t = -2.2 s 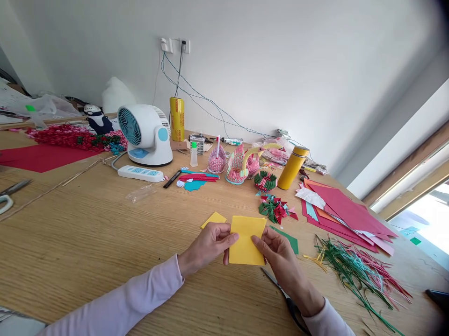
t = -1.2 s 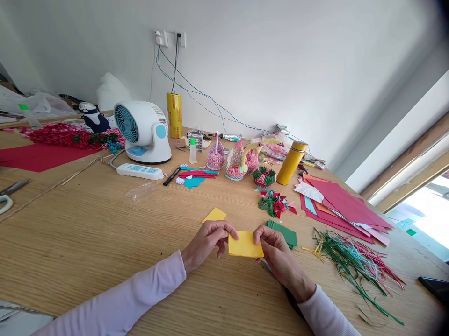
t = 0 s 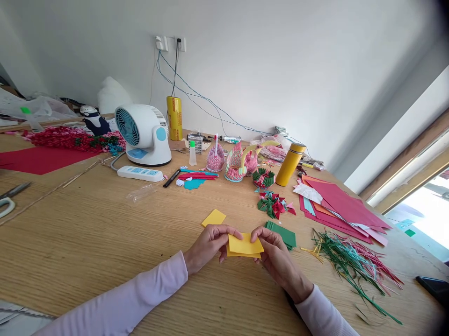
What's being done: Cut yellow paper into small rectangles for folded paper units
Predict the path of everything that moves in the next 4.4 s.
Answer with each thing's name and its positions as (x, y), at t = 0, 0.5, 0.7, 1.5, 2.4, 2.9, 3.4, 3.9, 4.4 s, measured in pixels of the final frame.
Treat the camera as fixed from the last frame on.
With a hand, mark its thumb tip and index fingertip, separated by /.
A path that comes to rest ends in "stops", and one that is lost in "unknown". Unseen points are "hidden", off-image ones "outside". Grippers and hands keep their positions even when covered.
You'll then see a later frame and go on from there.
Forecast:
folded yellow paper: (244, 245) (243, 245) (242, 244) (275, 225) (283, 234) (282, 220) (257, 238) (247, 237) (244, 233)
small green paper rectangle: (283, 233) (283, 233) (283, 233) (283, 233) (283, 233) (283, 233) (283, 233) (283, 233) (286, 223)
left hand: (234, 236)/(242, 239) (244, 245)/(238, 241) (242, 242)/(236, 238) (239, 232)/(237, 235) (279, 242)/(284, 230) (277, 215)/(274, 214) (256, 236)/(251, 237) (244, 236)/(236, 238) (244, 232)/(240, 233)
right hand: (252, 235)/(252, 242) (249, 238)/(250, 244) (255, 233)/(250, 232) (281, 226)/(286, 235) (288, 233)/(296, 233) (294, 218)/(298, 222) (272, 229)/(271, 233) (288, 236)/(287, 231) (295, 226)/(297, 229)

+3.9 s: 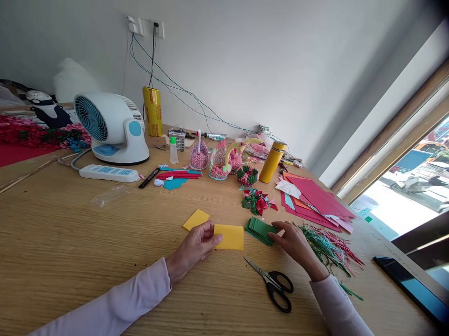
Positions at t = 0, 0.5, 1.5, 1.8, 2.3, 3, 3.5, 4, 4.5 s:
folded yellow paper: (229, 237) (227, 234) (224, 227) (227, 225) (228, 224) (229, 231) (227, 228) (224, 227) (220, 231)
small green paper rectangle: (263, 230) (266, 224) (230, 237) (229, 238) (227, 235) (228, 237) (228, 235) (226, 238) (229, 236)
left hand: (226, 237)/(218, 239) (227, 233)/(223, 233) (226, 235)/(219, 246) (226, 233)/(220, 243) (224, 232)/(213, 242) (217, 239)/(222, 237) (218, 236)/(215, 242) (223, 230)/(217, 239) (220, 226)/(212, 242)
right hand: (270, 232)/(269, 227) (277, 222)/(278, 225) (243, 231)/(241, 232) (241, 230)/(241, 233) (238, 234)/(240, 223) (237, 238)/(233, 224) (237, 235)/(232, 231) (237, 236)/(233, 235) (241, 233)/(239, 237)

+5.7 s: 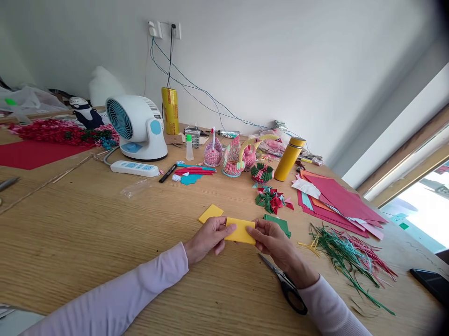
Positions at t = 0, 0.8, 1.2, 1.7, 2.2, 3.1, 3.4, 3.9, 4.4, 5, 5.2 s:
folded yellow paper: (241, 231) (241, 229) (245, 234) (245, 235) (245, 235) (240, 231) (238, 244) (243, 243) (244, 246) (239, 229) (237, 229)
left hand: (239, 226)/(235, 233) (241, 231)/(237, 230) (242, 232)/(239, 232) (244, 233)/(241, 237) (244, 230)/(239, 242) (241, 222)/(239, 230) (246, 229)/(244, 233) (227, 218)/(227, 223) (245, 227)/(238, 240) (233, 218)/(234, 228) (232, 218)/(233, 228)
right hand: (247, 226)/(251, 234) (250, 224)/(250, 238) (248, 225)/(249, 237) (249, 221)/(251, 235) (249, 224)/(252, 237) (248, 228)/(247, 239) (244, 235)/(245, 245) (253, 234)/(255, 247) (252, 232)/(251, 244) (255, 224)/(255, 229) (253, 225)/(253, 229)

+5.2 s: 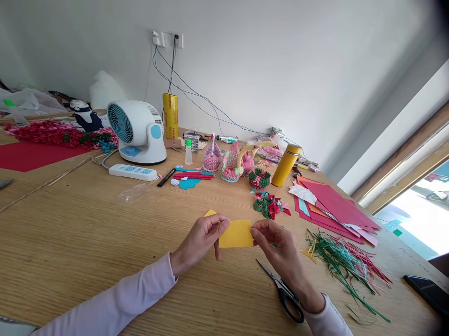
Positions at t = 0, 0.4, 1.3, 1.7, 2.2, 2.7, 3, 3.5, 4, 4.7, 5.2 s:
folded yellow paper: (236, 234) (242, 239) (239, 234) (238, 233) (243, 223) (237, 225) (236, 223) (235, 230) (234, 223) (237, 226) (234, 228)
left hand: (230, 224)/(232, 233) (234, 233)/(233, 243) (232, 232)/(233, 240) (229, 232)/(231, 236) (232, 231)/(228, 229) (229, 225)/(230, 227) (226, 224)/(229, 230) (223, 224)/(230, 220) (231, 235)/(230, 230) (227, 225)/(228, 233) (232, 231)/(229, 233)
right hand: (252, 231)/(252, 235) (255, 224)/(258, 220) (254, 233)/(246, 220) (253, 234)/(247, 232) (254, 231)/(254, 237) (247, 237)/(248, 243) (249, 240)/(244, 242) (254, 255)/(242, 251) (249, 241)/(247, 245) (244, 235)/(243, 244) (244, 234)/(239, 240)

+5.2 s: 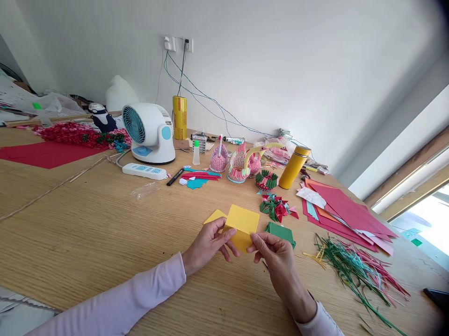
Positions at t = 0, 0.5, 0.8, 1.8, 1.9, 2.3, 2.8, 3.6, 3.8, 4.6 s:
folded yellow paper: (241, 228) (237, 230) (239, 234) (242, 236) (242, 237) (244, 241) (243, 240) (245, 239) (244, 239) (243, 244)
black-handled scissors: (309, 299) (309, 299) (285, 288) (279, 291) (276, 289) (272, 281) (274, 284) (276, 282) (277, 281) (270, 283)
left hand: (239, 231)/(236, 233) (234, 225)/(234, 228) (236, 228)/(236, 232) (237, 232)/(239, 236) (237, 233)/(240, 237) (239, 237)/(242, 242) (239, 236)/(242, 239) (241, 241)/(245, 241) (241, 241)/(244, 239) (241, 243)/(238, 241)
right hand: (252, 234)/(246, 240) (296, 287)/(291, 279) (302, 300)/(283, 281) (283, 305)/(269, 283) (276, 303)/(263, 283) (270, 296)/(258, 277) (269, 296)/(259, 272) (272, 294)/(260, 269) (273, 295)/(260, 273) (266, 297)/(277, 283)

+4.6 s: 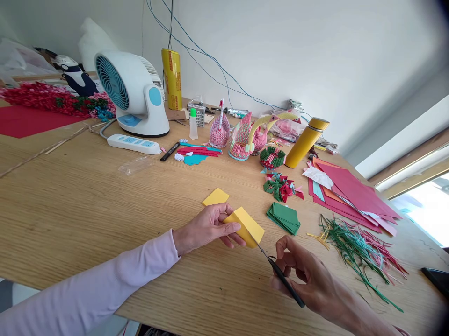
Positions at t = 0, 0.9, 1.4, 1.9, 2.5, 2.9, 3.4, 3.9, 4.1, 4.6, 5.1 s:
folded yellow paper: (246, 227) (245, 231) (249, 234) (245, 237) (246, 235) (246, 234) (241, 236) (244, 238) stops
black-handled scissors: (277, 271) (274, 270) (268, 270) (265, 268) (262, 267) (261, 267) (264, 269) (261, 262) (261, 262) (259, 260) (257, 257)
left hand: (244, 227)/(240, 223) (245, 221)/(238, 227) (244, 223)/(237, 231) (245, 223)/(238, 233) (244, 223)/(237, 233) (245, 223)/(238, 232) (244, 221)/(237, 232) (247, 225)/(243, 237) stops
right hand: (269, 282)/(283, 268) (262, 278)/(283, 267) (255, 279)/(275, 267) (254, 278)/(273, 267) (250, 275)/(270, 269) (249, 276)/(269, 269) (255, 282)/(274, 272) (253, 271)/(268, 264) (253, 269)/(267, 264) (248, 268)/(266, 265) (249, 261)/(266, 259)

